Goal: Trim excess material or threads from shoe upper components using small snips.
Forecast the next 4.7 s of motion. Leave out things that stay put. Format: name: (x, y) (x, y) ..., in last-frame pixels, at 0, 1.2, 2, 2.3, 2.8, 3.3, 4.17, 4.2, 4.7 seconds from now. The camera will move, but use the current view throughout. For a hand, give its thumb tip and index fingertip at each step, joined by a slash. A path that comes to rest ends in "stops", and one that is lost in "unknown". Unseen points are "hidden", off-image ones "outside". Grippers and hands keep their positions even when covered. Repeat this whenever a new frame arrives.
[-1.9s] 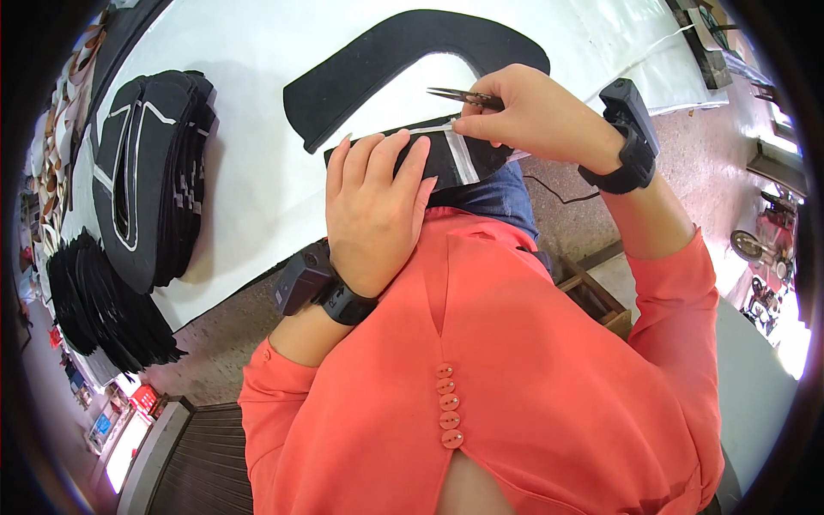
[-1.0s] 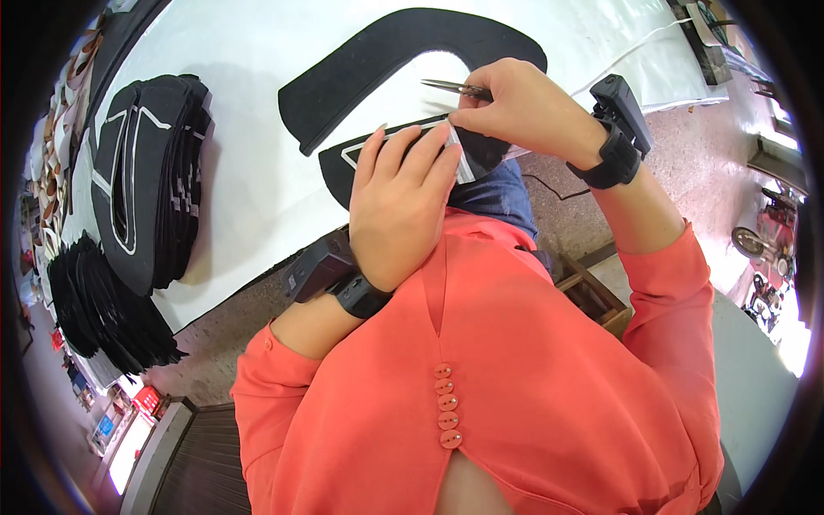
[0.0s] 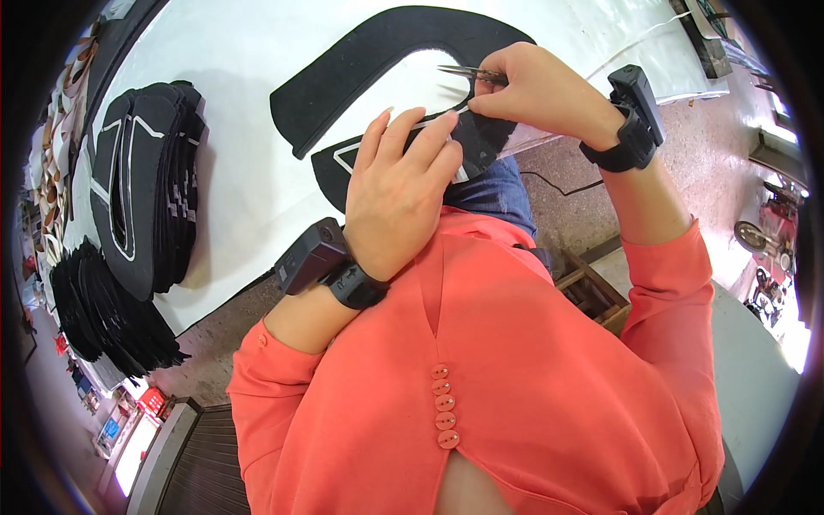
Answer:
small dark thread snips: (476, 73) (466, 81) (460, 91) (469, 79) (467, 74) (473, 61) (476, 99) (478, 96) (474, 83)
black U-shaped shoe upper: (487, 45) (492, 132) (494, 150) (498, 140) (498, 138) (501, 130) (471, 164) stops
thin white tape strip: (465, 109) (462, 113) (457, 119) (464, 115) (464, 109) (471, 97) (468, 125) (469, 123) (456, 127)
left hand: (440, 162)/(451, 146) (433, 151)/(462, 137) (435, 166)/(448, 153) (439, 166)/(450, 153) (439, 165)/(461, 145) (447, 152)/(466, 137) (430, 181)/(442, 159) stops
right hand: (479, 103)/(497, 98) (478, 104)/(491, 95) (473, 117)/(487, 111) (478, 103)/(489, 93) (478, 99)/(492, 90) (482, 89)/(496, 76) (479, 125)/(483, 113) (483, 120)/(486, 110) (472, 119)/(477, 111)

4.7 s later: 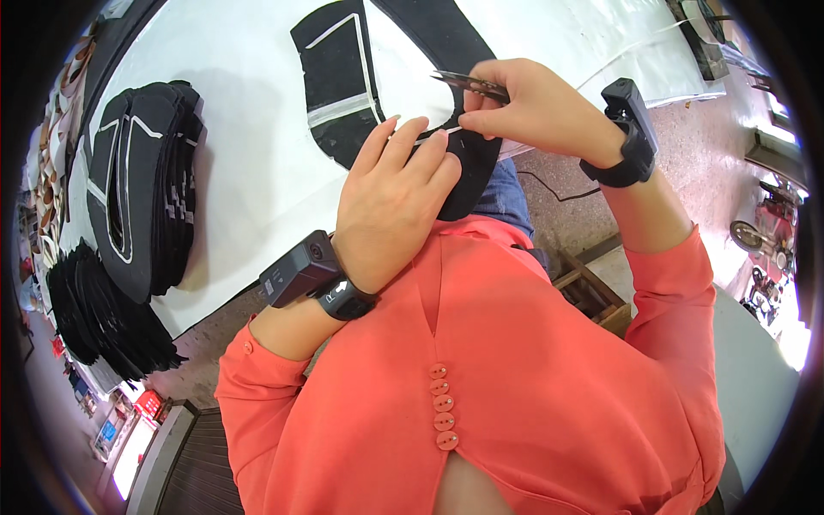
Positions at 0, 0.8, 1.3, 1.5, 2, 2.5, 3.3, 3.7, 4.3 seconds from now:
small dark thread snips: (474, 85) (463, 90) (457, 78) (453, 80) (451, 99) (452, 84) (453, 87) (470, 79) (451, 85)
black U-shaped shoe upper: (472, 165) (476, 158) (482, 145) (483, 143) (357, 140) (347, 136) (334, 137) stops
left hand: (431, 178)/(448, 161) (435, 173)/(451, 156) (452, 172)/(460, 153) (445, 179)/(456, 157) (433, 182)/(444, 161) (439, 172)/(451, 156) (409, 192)/(431, 168) (415, 189)/(432, 167) (423, 195)/(435, 168)
right hand: (472, 120)/(477, 112) (474, 113)/(486, 101) (471, 102)/(482, 87) (468, 104)/(480, 90) (461, 122)/(475, 114) (465, 109)/(477, 93) (469, 95)/(473, 87) (455, 108)/(474, 115) (458, 116)/(470, 107)

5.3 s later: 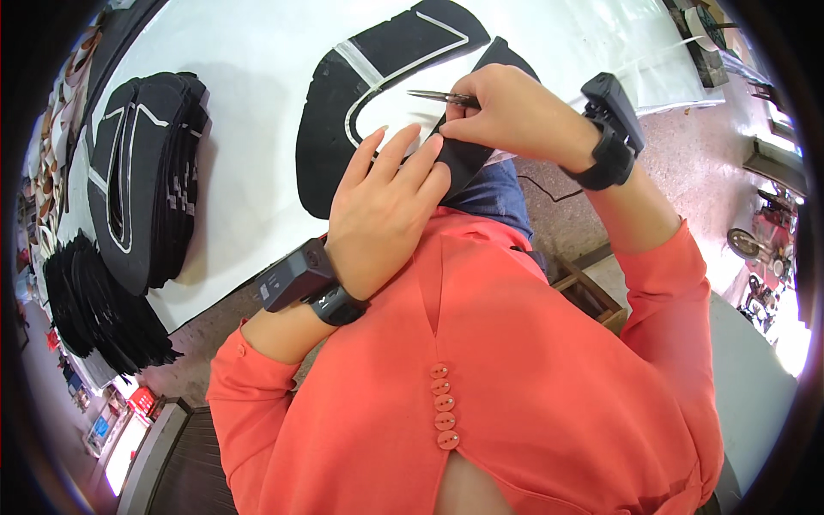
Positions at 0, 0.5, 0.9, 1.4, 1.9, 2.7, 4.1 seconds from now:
small dark thread snips: (449, 98) (460, 69) (460, 73) (477, 46) (486, 50) (505, 26) (534, 92)
black U-shaped shoe upper: (330, 148) (327, 149) (327, 148) (328, 147) (327, 144) (329, 138) (473, 140)
thin white tape strip: (440, 133) (450, 116) (454, 114) (461, 96) (474, 85) (484, 66) (516, 72)
left hand: (426, 198)/(433, 164) (428, 191)/(434, 171) (433, 173)/(444, 153) (433, 173)/(446, 153) (448, 138)/(466, 123) (452, 133)/(468, 123) (465, 84)/(484, 77)
right hand: (456, 126)/(469, 118) (464, 100)/(476, 96) (469, 103)/(481, 96) (475, 79)/(488, 77) (475, 68)/(493, 75) (502, 53)/(509, 51) (541, 90)/(534, 80)

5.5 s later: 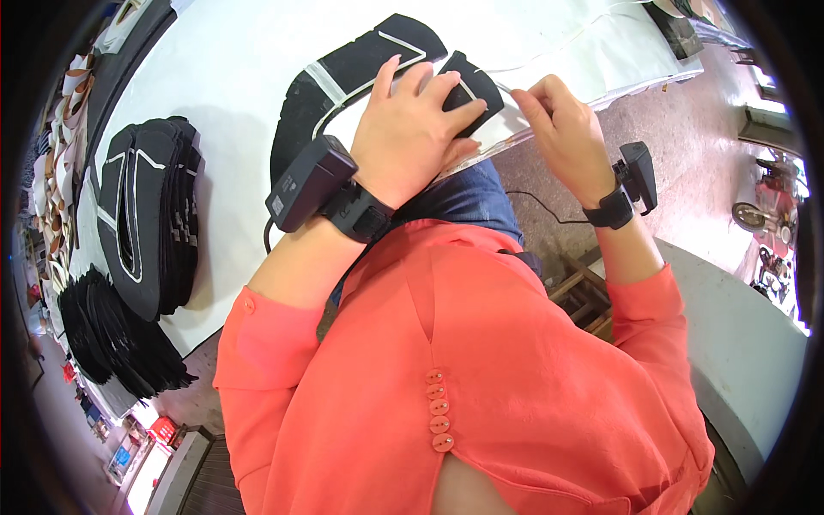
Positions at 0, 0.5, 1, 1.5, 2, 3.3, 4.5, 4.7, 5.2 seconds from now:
small dark thread snips: (507, 90) (468, 139) (397, 156) (404, 143) (417, 136) (432, 116) (379, 70) (386, 58) (408, 52)
black U-shaped shoe upper: (309, 122) (351, 196) (256, 162) (132, 293) stops
left hand: (470, 139)/(480, 102) (310, 165)/(298, 134) (219, 193)/(224, 179) (125, 325)/(102, 332) (194, 223)/(109, 214) unknown
right hand: (511, 96)/(532, 106) (455, 153)/(466, 135) (397, 167)/(392, 138) (400, 149)/(399, 138) (407, 144)/(411, 135) (419, 121)/(425, 122) (389, 81)/(374, 53) (398, 66)/(400, 31) (395, 105)/(397, 50)

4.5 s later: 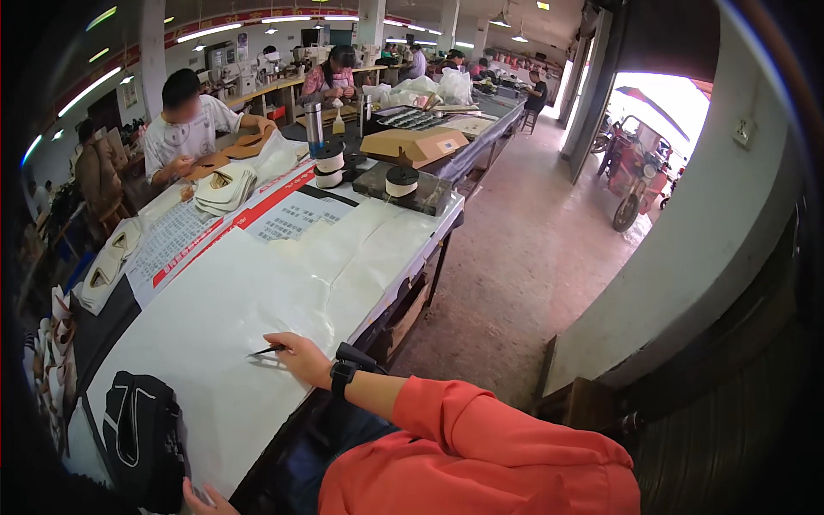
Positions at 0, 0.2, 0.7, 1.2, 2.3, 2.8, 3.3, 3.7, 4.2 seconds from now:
small dark thread snips: (269, 349) (271, 341) (275, 332) stops
black U-shaped shoe upper: (139, 463) (139, 463) (139, 463) (139, 463) (139, 463) (143, 473) (168, 453) (168, 456) (161, 455)
stack of white-taped black shoe uppers: (144, 438) (144, 438) (144, 438) (144, 438) (144, 438) (154, 444) (171, 421) (170, 425) (163, 426)
left hand: (207, 485)/(188, 478) (198, 482)/(185, 478) (189, 498)/(186, 493) (192, 508)/(187, 507) outside (157, 492)/(185, 490) (173, 471)/(198, 469) (173, 480)/(187, 467) (142, 467)/(170, 458)
right hand: (279, 355)/(264, 340) (280, 344)/(274, 322) (285, 367)/(271, 333) (291, 385)/(271, 359) (283, 380)/(266, 362) (168, 430)/(198, 445) (182, 413)/(203, 429) (184, 414)/(205, 427) (175, 420)/(199, 430)

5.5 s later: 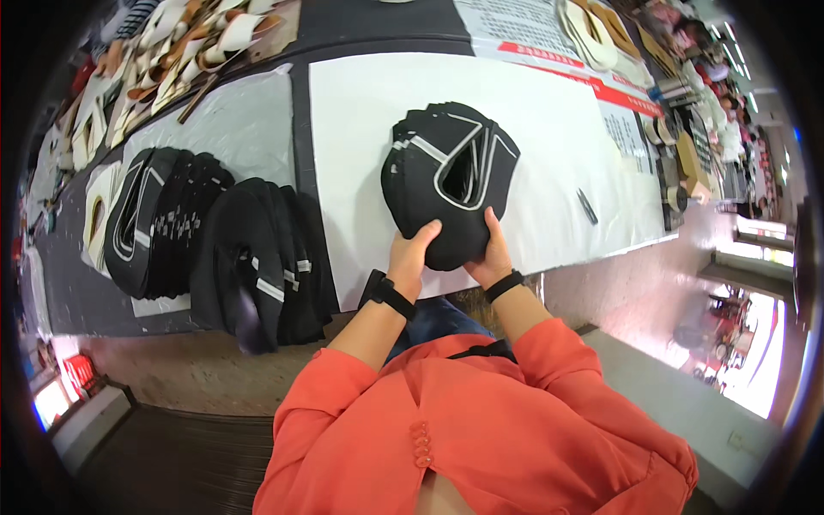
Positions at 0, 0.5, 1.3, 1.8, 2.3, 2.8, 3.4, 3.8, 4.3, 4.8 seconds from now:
black U-shaped shoe upper: (444, 212) (449, 167) (209, 51) (267, 105) (279, 105) stops
stack of white-taped black shoe uppers: (449, 180) (442, 148) (233, 55) (263, 95) (275, 99) stops
bundle of plain black shoe uppers: (257, 261) (257, 261) (257, 261) (257, 261) (257, 261) (257, 261) (253, 258) (254, 247) (260, 249) (259, 241)
left hand: (432, 221)/(430, 212) (434, 223)/(430, 206) (353, 387)/(358, 380) (346, 395)/(351, 389) (336, 390)/(342, 382) (272, 343)/(260, 334) (198, 305)/(201, 304) (259, 274)/(247, 264) (246, 249)/(256, 252) (243, 241)/(268, 239)
right hand: (487, 207)/(459, 208) (504, 152)/(469, 153) outside/(256, 18) (294, 57)/(288, 71) (351, 56)/(357, 59) (259, 171)/(275, 177) (262, 206)/(277, 208) (277, 150)/(281, 159) (259, 186)/(268, 191) (279, 200)/(270, 199)

